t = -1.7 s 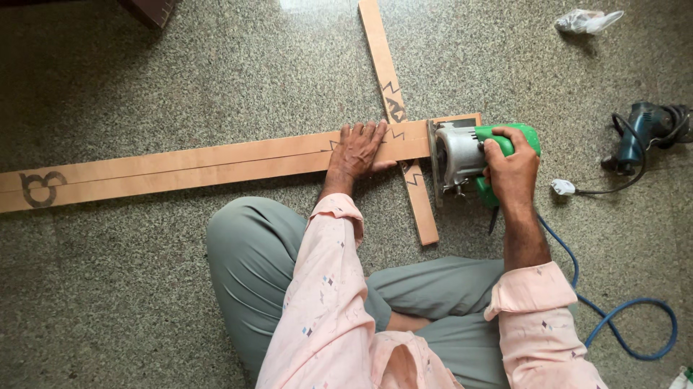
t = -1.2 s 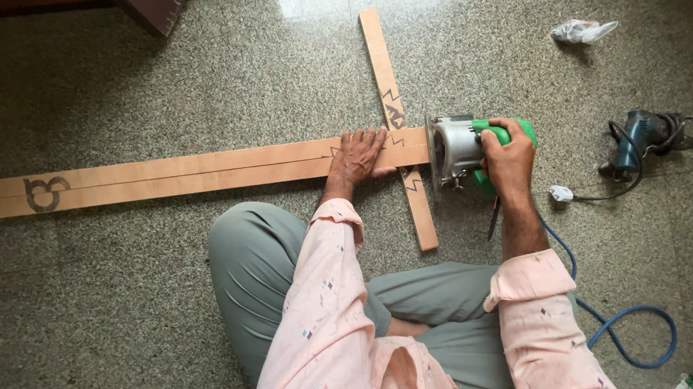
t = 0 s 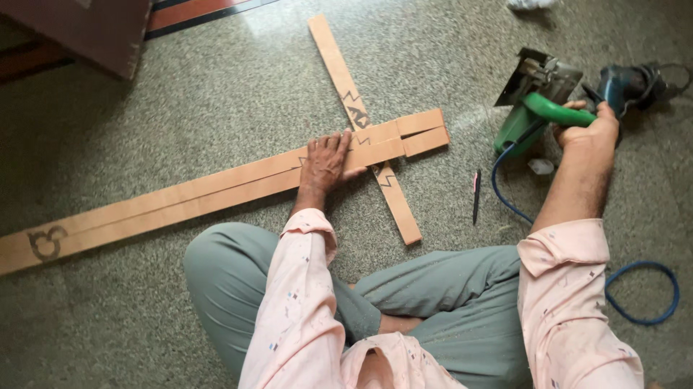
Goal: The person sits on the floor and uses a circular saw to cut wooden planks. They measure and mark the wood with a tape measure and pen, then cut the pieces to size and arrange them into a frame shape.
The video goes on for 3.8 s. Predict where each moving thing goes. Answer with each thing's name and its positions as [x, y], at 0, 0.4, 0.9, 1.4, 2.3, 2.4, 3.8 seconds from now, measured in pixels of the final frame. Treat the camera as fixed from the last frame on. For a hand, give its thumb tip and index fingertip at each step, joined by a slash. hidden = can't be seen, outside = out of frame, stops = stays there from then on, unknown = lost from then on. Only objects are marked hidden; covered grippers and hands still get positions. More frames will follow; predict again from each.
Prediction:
green circular saw: [538, 99] [561, 121] [551, 121] stops
long wooden strip with zigzag marks: [200, 187] [211, 183] [209, 183] [193, 189] [167, 209] [164, 216] [151, 247]
long plain wooden strip: [206, 204] [213, 202] [210, 202] [198, 207] [180, 221] [179, 225] [178, 251]
shorter wooden strip with black logo: [363, 125] [363, 125] [363, 125] [363, 125] [363, 125] [363, 125] [398, 125]
small wooden offcut block: [419, 122] [419, 122] [419, 122] [414, 126] [486, 190] stops
small wooden offcut block: [426, 142] [426, 142] [426, 142] [416, 144] [480, 208] stops
left hand: [366, 172]/[346, 131] [366, 173]/[348, 130] [364, 172]/[347, 130] [363, 172]/[345, 129] [306, 146]/[288, 132] [277, 159]/[258, 147] [195, 264]/[155, 239]
right hand: [608, 102]/[586, 104] [626, 121]/[609, 117] [623, 135]/[634, 132] [412, 159]/[413, 109] [388, 179]/[399, 168] [384, 181]/[398, 169] [402, 181]/[420, 159]

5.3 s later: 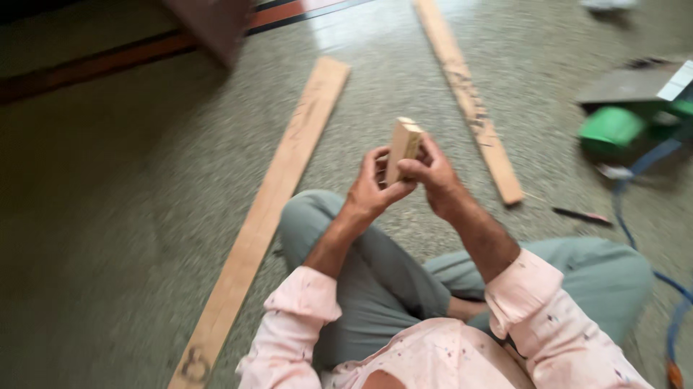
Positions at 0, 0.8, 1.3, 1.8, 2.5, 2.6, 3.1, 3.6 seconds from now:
long wooden strip with zigzag marks: [249, 221] [249, 221] [249, 221] [249, 221] [249, 221] [249, 221] [249, 221] [273, 190]
long plain wooden strip: [263, 228] [263, 228] [263, 228] [263, 228] [263, 228] [263, 228] [263, 228] [288, 195]
small wooden offcut block: [409, 149] [249, 150] [286, 90] [405, 138] outside stops
small wooden offcut block: [398, 147] [247, 151] [273, 88] [385, 130] [380, 125] [389, 143] [403, 39] outside
left hand: [415, 182]/[393, 145] [240, 152]/[252, 157] [251, 95]/[284, 97] [375, 123]/[396, 131] [392, 127]/[389, 128] [392, 146]/[389, 131] [341, 122]/[329, 111] [304, 216]/[265, 192]
right hand: [403, 164]/[403, 130] [481, 212]/[474, 208] [474, 215]/[468, 213] [421, 126]/[412, 121] [461, 71]/[461, 77] [428, 108]/[422, 112] [438, 17]/[445, 13] [472, 157]/[486, 135]

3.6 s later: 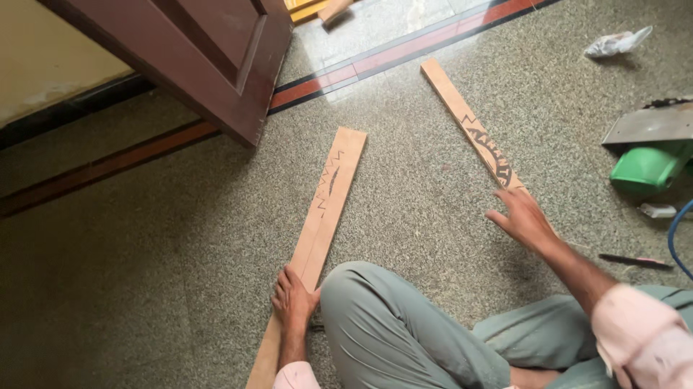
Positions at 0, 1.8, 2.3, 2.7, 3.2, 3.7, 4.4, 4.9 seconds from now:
long wooden strip with zigzag marks: [293, 266] hidden [283, 275] [256, 310] [259, 292] [252, 320] [265, 295] [270, 284]
long plain wooden strip: [309, 270] [351, 194] [299, 277] [274, 305] [275, 288] [268, 317] [273, 306] [277, 300]
right hand: [486, 215]/[495, 192] [522, 226]/[535, 199] [551, 300]/[541, 271] [552, 303]/[562, 282] [434, 325]/[431, 291] [536, 366]/[532, 341] [439, 204]/[448, 188] [431, 193]/[437, 177]

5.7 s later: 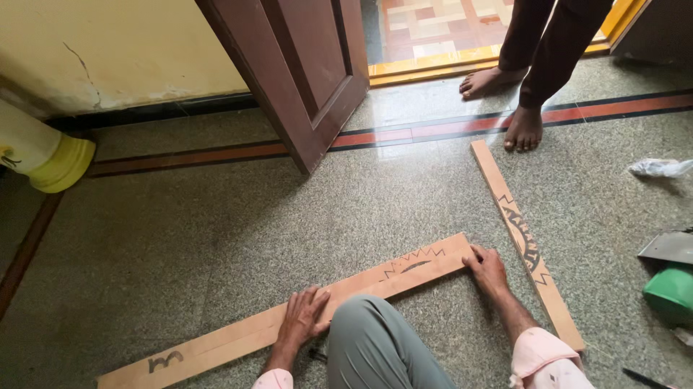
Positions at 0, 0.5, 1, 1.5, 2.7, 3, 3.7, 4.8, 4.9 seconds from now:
long wooden strip with zigzag marks: [287, 308] [286, 315] [292, 314] [292, 313] [295, 307] [289, 316] [294, 327] [310, 333] [311, 335]
long plain wooden strip: [292, 323] [289, 331] [294, 329] [294, 328] [299, 323] [292, 332] [297, 344] [318, 347] [320, 348]
shorter wooden strip with black logo: [526, 244] [526, 244] [526, 244] [526, 244] [526, 244] [526, 244] [523, 242] [531, 262] [531, 262]
left hand: [327, 328]/[326, 290] [325, 330]/[328, 299] [324, 331]/[327, 295] [325, 330]/[328, 295] [326, 328]/[328, 294] [326, 329]/[328, 296] [337, 328]/[337, 305] stops
right hand: [464, 258]/[471, 245] [467, 264]/[471, 247] [469, 261]/[472, 247] [469, 260]/[473, 247] [468, 262]/[472, 243] [481, 272]/[486, 263] [539, 321]/[564, 309] [450, 285]/[464, 254] [468, 279]/[481, 253]

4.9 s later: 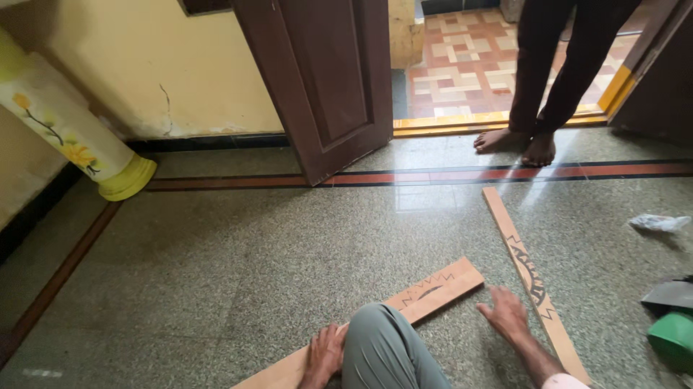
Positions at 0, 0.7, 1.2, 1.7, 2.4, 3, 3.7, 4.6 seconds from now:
long wooden strip with zigzag marks: [323, 341] [299, 383] [306, 386] [288, 360] [288, 360] [286, 358] [311, 294] [335, 258]
long plain wooden strip: [329, 357] outside outside outside outside outside [357, 385] [340, 372]
left hand: [346, 342]/[351, 320] [339, 356]/[340, 340] [345, 350]/[338, 345] [344, 355]/[327, 347] outside [295, 377]/[275, 349] [297, 311]/[297, 292] [341, 368]/[338, 343]
right hand: [475, 304]/[489, 282] [547, 349]/[571, 348] [546, 349]/[568, 343] [546, 346]/[568, 339] [550, 351]/[570, 335] [458, 343]/[452, 317] [446, 335]/[440, 316] [453, 339]/[448, 324]

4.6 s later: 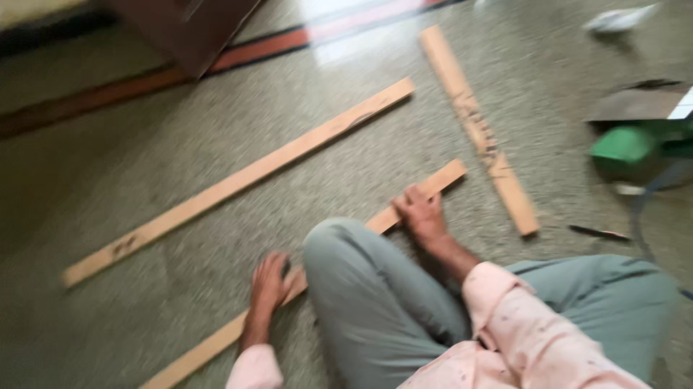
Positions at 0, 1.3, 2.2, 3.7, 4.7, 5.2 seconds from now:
long wooden strip with zigzag marks: [240, 180] [240, 180] [240, 180] [240, 180] [229, 161] [225, 168]
long plain wooden strip: [297, 283] [284, 280] [284, 280] [292, 285] [235, 191] [229, 202]
shorter wooden strip with black logo: [479, 132] [479, 132] [479, 138] [464, 149] stops
left hand: [296, 279]/[286, 258] [307, 249]/[296, 232] [420, 150]/[403, 154] [268, 316]/[244, 280] [239, 214]/[209, 186] [284, 194]/[264, 159]
right hand: [396, 217]/[389, 204] [538, 191]/[536, 185] [508, 201]/[498, 201] [445, 215]/[454, 192] [377, 127]/[389, 109] [431, 149]/[449, 127]

